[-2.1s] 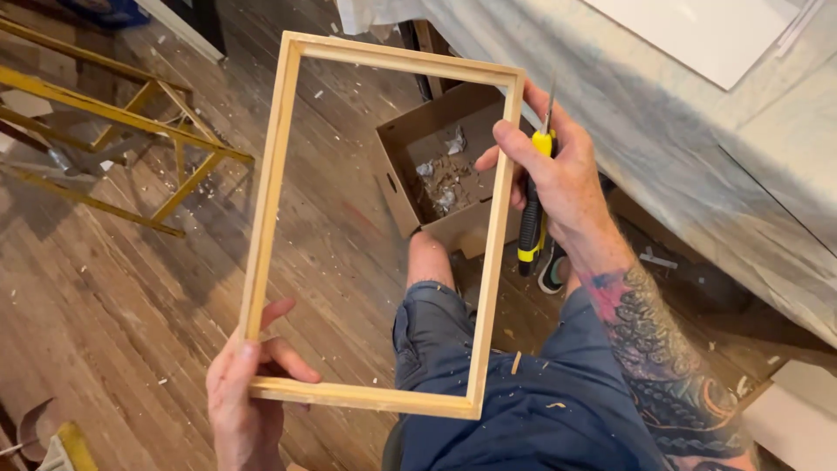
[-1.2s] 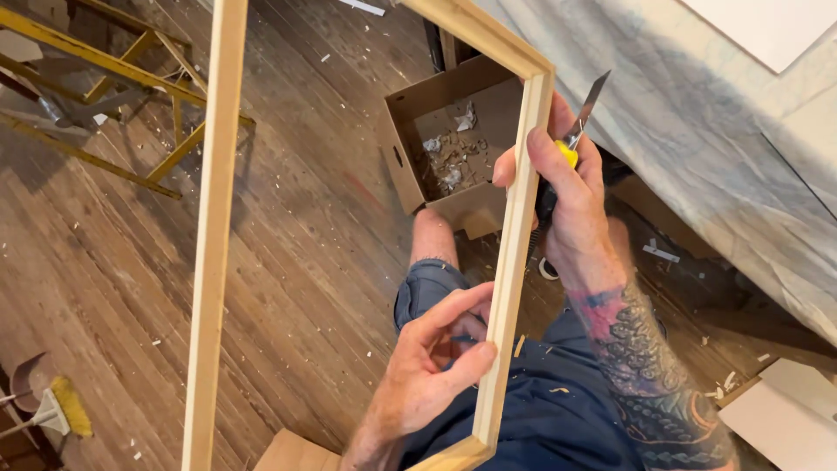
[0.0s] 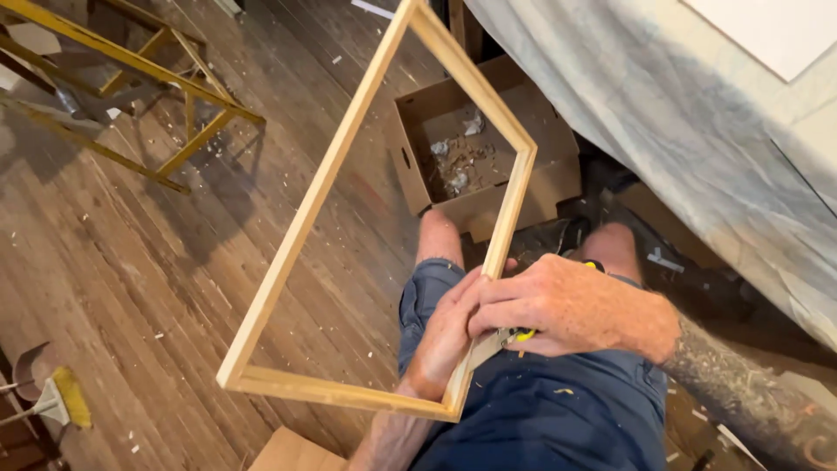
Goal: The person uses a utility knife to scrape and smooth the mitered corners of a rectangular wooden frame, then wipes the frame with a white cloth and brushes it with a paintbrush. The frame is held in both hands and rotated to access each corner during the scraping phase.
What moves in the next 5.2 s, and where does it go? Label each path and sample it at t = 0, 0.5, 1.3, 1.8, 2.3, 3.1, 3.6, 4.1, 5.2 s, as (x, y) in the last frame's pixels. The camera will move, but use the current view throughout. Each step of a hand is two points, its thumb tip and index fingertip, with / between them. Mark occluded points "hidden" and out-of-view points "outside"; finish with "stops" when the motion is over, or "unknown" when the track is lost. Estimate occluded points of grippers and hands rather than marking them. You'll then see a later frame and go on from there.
rectangular wooden frame: (390, 235) (491, 241) (361, 235) (356, 238) (356, 230) (357, 218) (365, 223) (354, 215) (375, 223)
yellow and black utility knife: (530, 330) (534, 332) (637, 244) (691, 225) (668, 211) (608, 254) (657, 211) (662, 206) (639, 238)
left hand: (494, 276)/(517, 262) (502, 284)/(525, 274) (488, 341)/(503, 285) (482, 366)/(496, 313) unknown
right hand: (510, 341)/(476, 331) (516, 349)/(498, 329) (618, 236)/(605, 254) (662, 218)/(649, 238) (657, 173)/(657, 225) (592, 234)/(593, 268) (645, 182)/(646, 232) (648, 180)/(657, 232) (624, 212)/(623, 256)

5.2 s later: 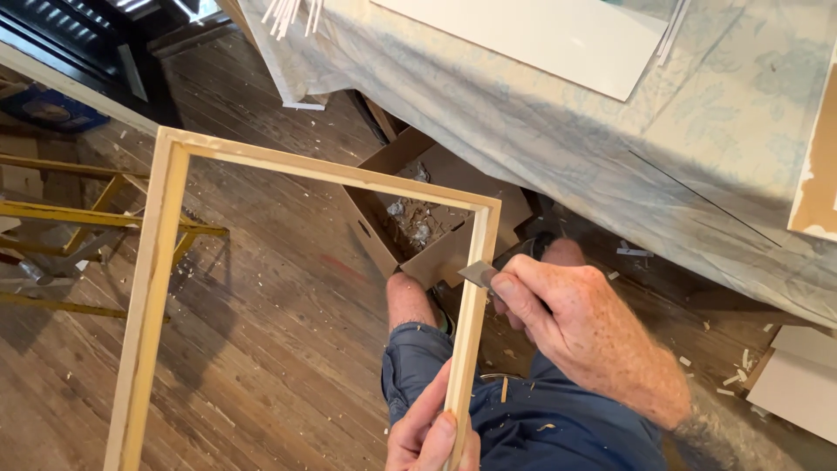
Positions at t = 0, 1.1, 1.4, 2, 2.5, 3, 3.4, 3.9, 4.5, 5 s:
rectangular wooden frame: (303, 340) (293, 333) (278, 334) (281, 331) (299, 332) (301, 335) (289, 334) (294, 334) (274, 326) (257, 328)
yellow and black utility knife: (521, 296) (527, 341) (522, 308) (518, 307) (518, 317) (523, 302) (521, 320) (519, 316) (506, 348) (539, 307)
left hand: (448, 415)/(456, 354) (441, 413)/(446, 357) (447, 423)/(451, 365) (451, 424)/(459, 367) (454, 420)/(458, 364) (456, 421)/(462, 366) (451, 417)/(457, 362) (456, 420)/(461, 365) (446, 412)/(450, 356) (450, 397)/(446, 344)
right hand: (498, 280)/(516, 313) (512, 325)/(518, 354) (505, 288)/(512, 319) (500, 292)/(513, 321) (499, 303)/(516, 328) (509, 289)/(528, 317) (503, 301)/(521, 326) (502, 299)/(515, 324) (488, 332)/(509, 351) (468, 313)/(481, 295)

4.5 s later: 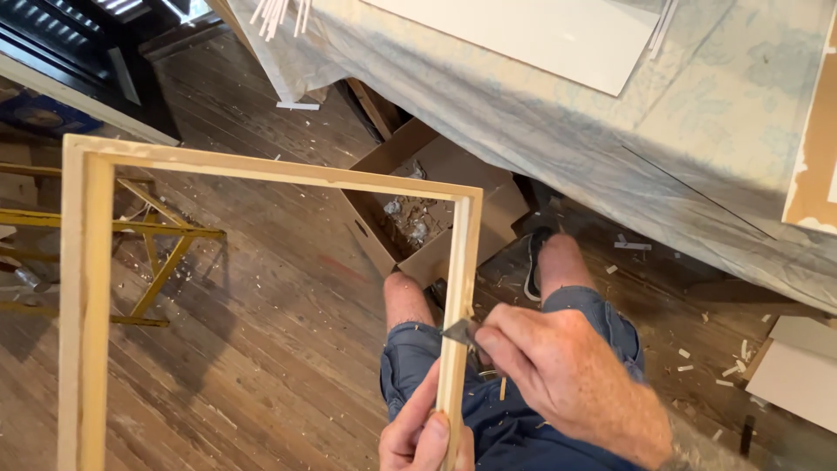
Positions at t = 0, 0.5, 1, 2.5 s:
rectangular wooden frame: (268, 334) (250, 336) (268, 346) (361, 362)
yellow and black utility knife: (501, 351) (532, 309) (531, 344) (448, 245)
left hand: (443, 416)/(447, 359) (447, 401)/(442, 347) (422, 375)/(413, 325) (444, 429)/(451, 386)
right hand: (482, 335)/(504, 353) (461, 317)/(474, 299) (477, 357)/(469, 347) (388, 263)/(393, 235)

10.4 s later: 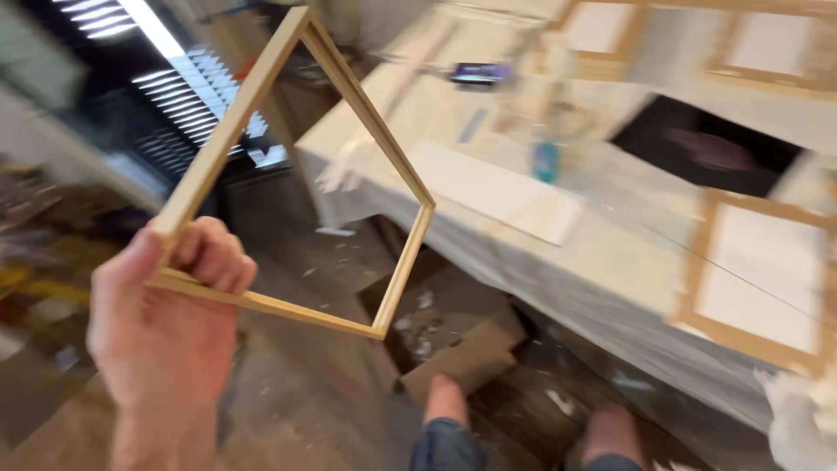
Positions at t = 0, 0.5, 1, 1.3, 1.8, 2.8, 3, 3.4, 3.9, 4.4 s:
rectangular wooden frame: (307, 196) (671, 164) (684, 170) (688, 165) (681, 167) (601, 171) (567, 189) (560, 219) (550, 246) (526, 265)
crumpled white cloth: hidden outside outside outside outside outside (810, 197) (613, 222) (698, 301) (654, 365)
clear glass pane: hidden (820, 369) (780, 297) (761, 287) (748, 257) (586, 180) (557, 196) (555, 226) (549, 250) (524, 268)
left hand: (165, 239)/(191, 271) (601, 156)/(600, 186) (641, 167)/(634, 196) (655, 161)/(643, 194) (654, 158)/(657, 153) (534, 144)/(536, 135) (495, 167)/(499, 158) (478, 232)/(481, 223) (466, 263)/(472, 255) (449, 259)/(455, 247)

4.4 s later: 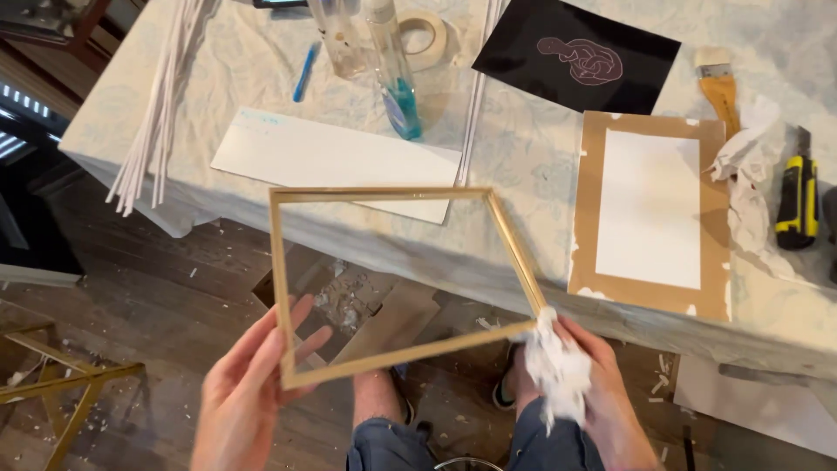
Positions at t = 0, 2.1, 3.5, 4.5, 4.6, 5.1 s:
rectangular wooden frame: (399, 275) (432, 266) (470, 177) (494, 124) (497, 122) (498, 113)
crumpled white cloth: (558, 369) outside outside stops
clear glass pane: (399, 275) (432, 266) (470, 177) (494, 124) (497, 122) (498, 113)
wide paintbrush with orange handle: (718, 90) (718, 90) outside outside (535, 89) (532, 144)
left hand: (277, 330)/(292, 296) (315, 282)/(322, 281) (355, 209)/(347, 191) (379, 133)/(379, 124) (367, 129)/(377, 125) (336, 101)/(382, 119)
right hand: (557, 337)/(556, 319) (810, 17)/(832, 16) outside (616, 7)/outside (564, 120)/(521, 95) (565, 176)/(552, 188)

